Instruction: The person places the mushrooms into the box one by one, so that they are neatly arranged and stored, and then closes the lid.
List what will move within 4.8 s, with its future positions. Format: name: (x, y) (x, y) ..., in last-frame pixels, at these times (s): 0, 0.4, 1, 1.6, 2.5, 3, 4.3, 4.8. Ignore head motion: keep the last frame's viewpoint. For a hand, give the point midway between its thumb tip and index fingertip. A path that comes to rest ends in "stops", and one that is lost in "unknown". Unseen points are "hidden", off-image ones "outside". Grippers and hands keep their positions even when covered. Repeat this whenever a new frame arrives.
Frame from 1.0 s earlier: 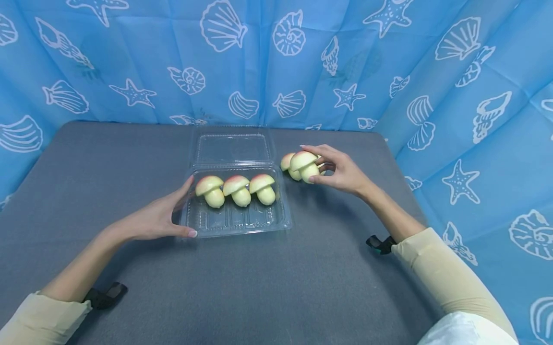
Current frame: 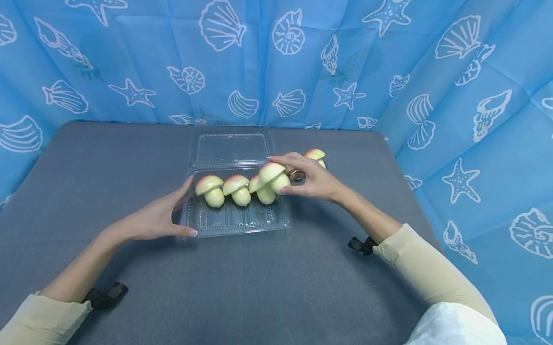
yellow toy mushroom with pink-tipped cap: (274, 176) (262, 182) (241, 193) (227, 200) (211, 213) stops
right hand: (279, 175) (268, 181) (246, 193) (234, 199) (218, 213) (216, 214) (220, 214) (233, 206)

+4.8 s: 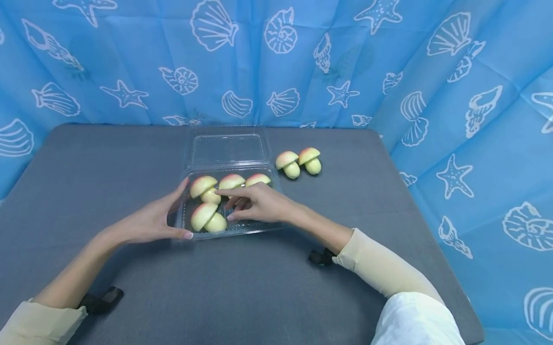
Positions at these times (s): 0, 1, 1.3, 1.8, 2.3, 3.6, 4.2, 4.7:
right hand: (228, 206) (267, 182) (278, 178) (296, 169) (308, 162) (318, 157) (317, 159) (321, 154)

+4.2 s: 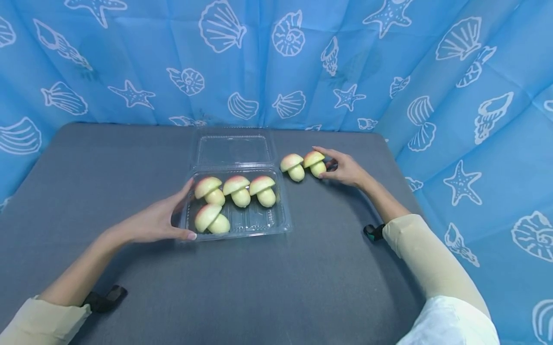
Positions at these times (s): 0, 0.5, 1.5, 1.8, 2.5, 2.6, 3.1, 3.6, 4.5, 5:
yellow toy mushroom with pink-tipped cap: (315, 163) (320, 159) (319, 156) (313, 159) (295, 171) (291, 172) (279, 179) (265, 189) (246, 200) (240, 207)
right hand: (322, 163) (326, 158) (325, 156) (319, 158) (300, 170) (297, 172) (284, 179) (272, 189) (253, 200) (246, 209)

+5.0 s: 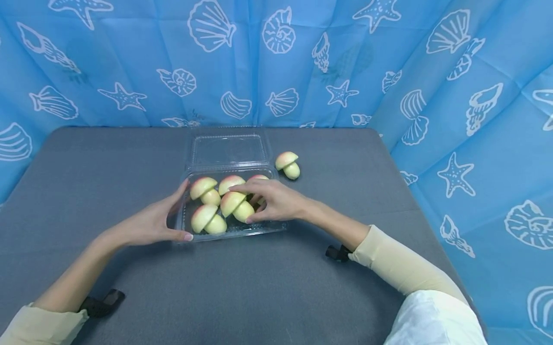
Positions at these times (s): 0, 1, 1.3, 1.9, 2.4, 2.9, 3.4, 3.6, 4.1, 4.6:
right hand: (242, 208) (242, 215) (243, 215) (251, 207) (263, 191) (277, 175) (288, 163) stops

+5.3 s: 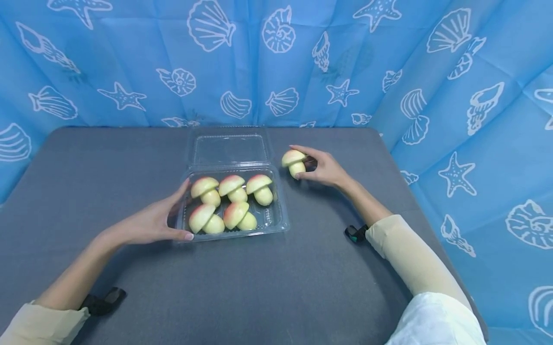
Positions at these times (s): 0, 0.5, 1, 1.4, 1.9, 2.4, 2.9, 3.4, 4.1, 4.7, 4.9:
yellow toy mushroom with pink-tipped cap: (295, 163) (293, 166) (287, 172) (280, 180) (272, 191) (267, 200) (264, 207) stops
right hand: (298, 162) (297, 165) (291, 170) (285, 179) (278, 191) (272, 202) (269, 208) (273, 199) (280, 170) (279, 157) (280, 158)

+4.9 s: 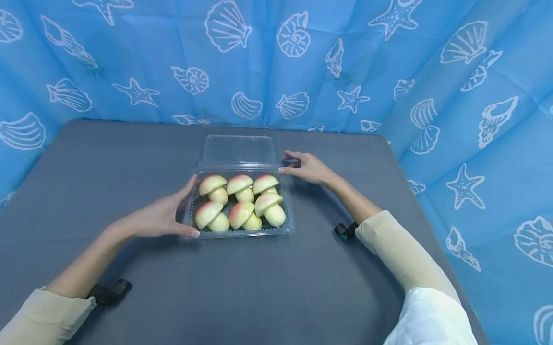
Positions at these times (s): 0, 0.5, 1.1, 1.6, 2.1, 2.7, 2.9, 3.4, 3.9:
clear plastic clamshell box lid: (239, 149) (239, 143) (240, 126) (237, 160) (238, 182) (237, 196) stops
left hand: (205, 202) (203, 202) (203, 202) (197, 199) (198, 199) (191, 208) (193, 206) (196, 209) (197, 210)
right hand: (288, 160) (286, 159) (292, 158) (297, 167) (293, 174) (288, 178) (289, 180) (291, 191) (292, 203)

